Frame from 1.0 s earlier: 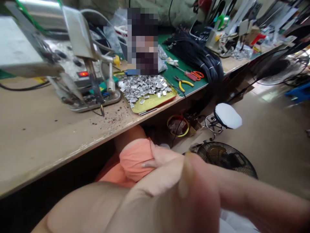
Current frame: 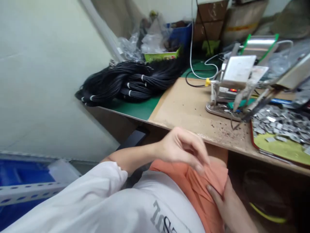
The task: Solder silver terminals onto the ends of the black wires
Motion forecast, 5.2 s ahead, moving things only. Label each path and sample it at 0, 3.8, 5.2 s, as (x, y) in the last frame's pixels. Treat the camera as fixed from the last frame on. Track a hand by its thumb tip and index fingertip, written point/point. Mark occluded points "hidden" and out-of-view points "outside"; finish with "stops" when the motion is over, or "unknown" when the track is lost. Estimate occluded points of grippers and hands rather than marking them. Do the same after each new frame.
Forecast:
bundle of black wires with red tips: (136, 94) (197, 131) (201, 129)
left hand: (216, 190)/(203, 168) (210, 156)/(203, 148) (218, 139)/(212, 133)

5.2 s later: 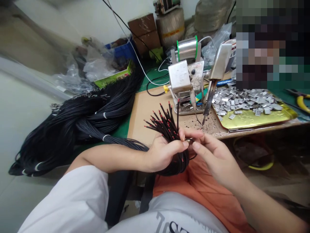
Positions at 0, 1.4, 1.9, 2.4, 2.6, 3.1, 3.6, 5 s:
bundle of black wires with red tips: (172, 142) (174, 139) (183, 151) (180, 142) (177, 132) (182, 133) (187, 139) (183, 134)
small silver terminal: hidden hidden hidden hidden hidden (229, 106) (240, 119) (207, 136)
left hand: (191, 146)/(183, 142) (197, 140)/(188, 149) (200, 194)/(211, 182) (203, 156)/(203, 168) (198, 136)/(199, 147) (202, 137)/(204, 148) (212, 155)/(213, 157) (204, 146)/(199, 141)
right hand: (191, 142)/(189, 144) (176, 165)/(188, 146) unknown

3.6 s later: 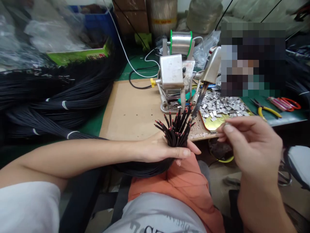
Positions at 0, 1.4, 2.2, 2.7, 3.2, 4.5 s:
bundle of black wires with red tips: (175, 141) (171, 135) (168, 127) stops
small silver terminal: (225, 124) (194, 138) (193, 125) stops
left hand: (200, 159)/(199, 160) (191, 148)/(186, 143) (185, 134)/(187, 127) stops
right hand: (223, 125)/(226, 121) (190, 137)/(194, 137) (189, 125)/(195, 121) (188, 125)/(196, 123) stops

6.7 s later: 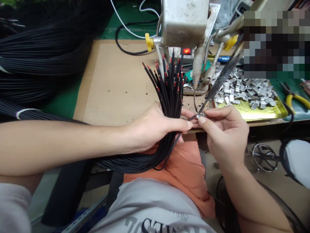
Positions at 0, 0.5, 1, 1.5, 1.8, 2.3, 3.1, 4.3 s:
bundle of black wires with red tips: (172, 113) (172, 117) (179, 136) (173, 129) (173, 131) (174, 125) (173, 119) (171, 107)
small silver terminal: hidden hidden hidden hidden hidden hidden (248, 100) (201, 113)
left hand: (196, 127)/(197, 119) (196, 132)/(197, 122) (216, 152)/(194, 153) (201, 139)/(194, 141) (200, 145)/(195, 148) (205, 141)/(192, 136) (194, 134)/(196, 125) (192, 120)/(194, 115)
right hand: (198, 117)/(209, 116) (196, 119)/(207, 118) (216, 133)/(217, 129) (202, 132)/(201, 135) (194, 141)/(202, 143) (245, 102)/(243, 99) (250, 98)/(255, 92) (197, 113)/(206, 109)

